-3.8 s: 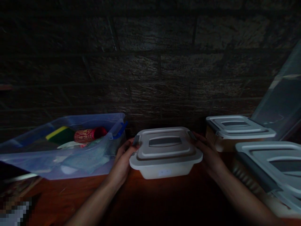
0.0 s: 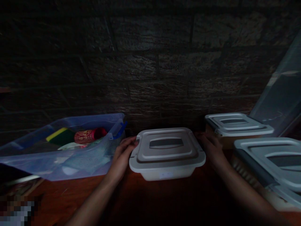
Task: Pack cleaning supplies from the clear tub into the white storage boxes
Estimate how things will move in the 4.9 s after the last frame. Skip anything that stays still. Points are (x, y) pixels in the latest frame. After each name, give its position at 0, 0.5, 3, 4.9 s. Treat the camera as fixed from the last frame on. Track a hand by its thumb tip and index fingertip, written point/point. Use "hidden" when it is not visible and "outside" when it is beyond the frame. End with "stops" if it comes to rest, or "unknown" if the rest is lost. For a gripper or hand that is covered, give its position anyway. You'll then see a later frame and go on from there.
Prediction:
grey box lid with handle: (166, 147) (167, 147) (273, 135) (281, 156)
left hand: (138, 144)/(138, 138) (136, 142)/(138, 137) (259, 134)/(236, 123) (225, 139)/(217, 130)
right hand: (197, 133)/(196, 141) (196, 135)/(196, 138) outside unknown

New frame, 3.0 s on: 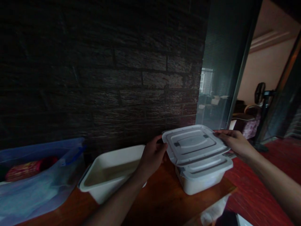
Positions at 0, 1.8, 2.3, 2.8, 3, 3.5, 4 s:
white storage box: (113, 174) (113, 174) (113, 174) (118, 174) (116, 177) (117, 180) (118, 181)
grey box lid with handle: (194, 143) (204, 156) stops
left hand: (169, 144)/(166, 138) (151, 149)/(151, 144) (100, 156)/(105, 153) (97, 167)/(102, 156) (95, 169)/(101, 159) (90, 176)/(100, 163) (89, 178)/(100, 164)

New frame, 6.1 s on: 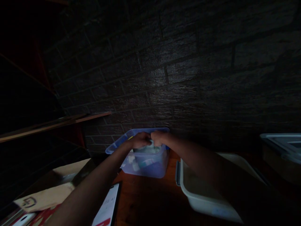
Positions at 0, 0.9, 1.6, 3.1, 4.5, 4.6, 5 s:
light green cleaning cloth: (150, 148) (187, 130) (220, 126) (229, 146) (219, 140) (219, 140) (222, 137)
left hand: (152, 145)/(151, 143) (168, 120)/(164, 119) (187, 119)/(185, 117) (182, 118)/(182, 123) (175, 116)/(173, 113) (177, 117)/(174, 113) (183, 119)/(179, 117)

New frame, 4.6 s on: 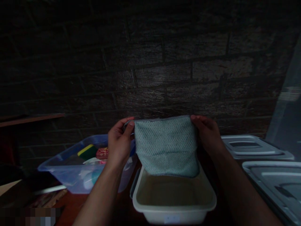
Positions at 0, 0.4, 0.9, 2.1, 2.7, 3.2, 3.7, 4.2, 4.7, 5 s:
light green cleaning cloth: (167, 146) (172, 143) (167, 151) (168, 146) (169, 142) (166, 139) (166, 140) (169, 141) (172, 147) (170, 141)
left hand: (135, 122)/(134, 118) (140, 125)/(139, 123) (133, 123)/(133, 125) (138, 125)/(140, 125) (139, 126)/(142, 133) (139, 124)/(140, 124) (138, 124)/(139, 128) (140, 124)/(139, 126) (142, 126)/(145, 131) (141, 128)/(141, 131)
right hand: (193, 117)/(191, 123) (199, 115)/(197, 118) (188, 119)/(189, 125) (194, 116)/(192, 124) (194, 118)/(200, 132) (195, 117)/(195, 125) stops

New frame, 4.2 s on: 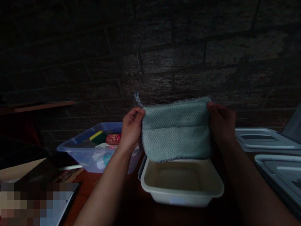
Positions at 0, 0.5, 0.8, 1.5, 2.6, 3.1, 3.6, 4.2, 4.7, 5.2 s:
light green cleaning cloth: (176, 129) (179, 136) (177, 130) (176, 135) (181, 144) (179, 133) (180, 133) (182, 133) (182, 133) (179, 134)
left hand: (146, 111)/(146, 113) (148, 114)/(151, 118) (147, 115)/(147, 118) (150, 112)/(150, 118) (167, 129)/(166, 131) (153, 113)/(158, 115) (155, 115)/(154, 113) (153, 117)/(155, 117) (154, 115)/(155, 117) (152, 115)/(152, 118)
right hand: (209, 104)/(207, 114) (205, 109)/(205, 115) unknown

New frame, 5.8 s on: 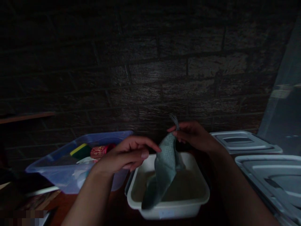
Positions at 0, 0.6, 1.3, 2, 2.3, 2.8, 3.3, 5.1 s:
light green cleaning cloth: (165, 168) (160, 165) (164, 160) (168, 150) (170, 147) (166, 140) (165, 143) (164, 146)
left hand: (151, 150)/(158, 151) (168, 145)/(169, 146) (164, 138)/(157, 139) (152, 140)/(150, 140) (148, 138)/(147, 141) (141, 126)/(141, 130) (133, 121)/(134, 126) (137, 124)/(138, 124)
right hand: (173, 134)/(168, 132) (165, 134)/(160, 126) (164, 134)/(171, 141) (187, 118)/(186, 118) (190, 112)/(193, 122) (191, 112)/(195, 123) (192, 111)/(195, 123) (192, 117)/(191, 122)

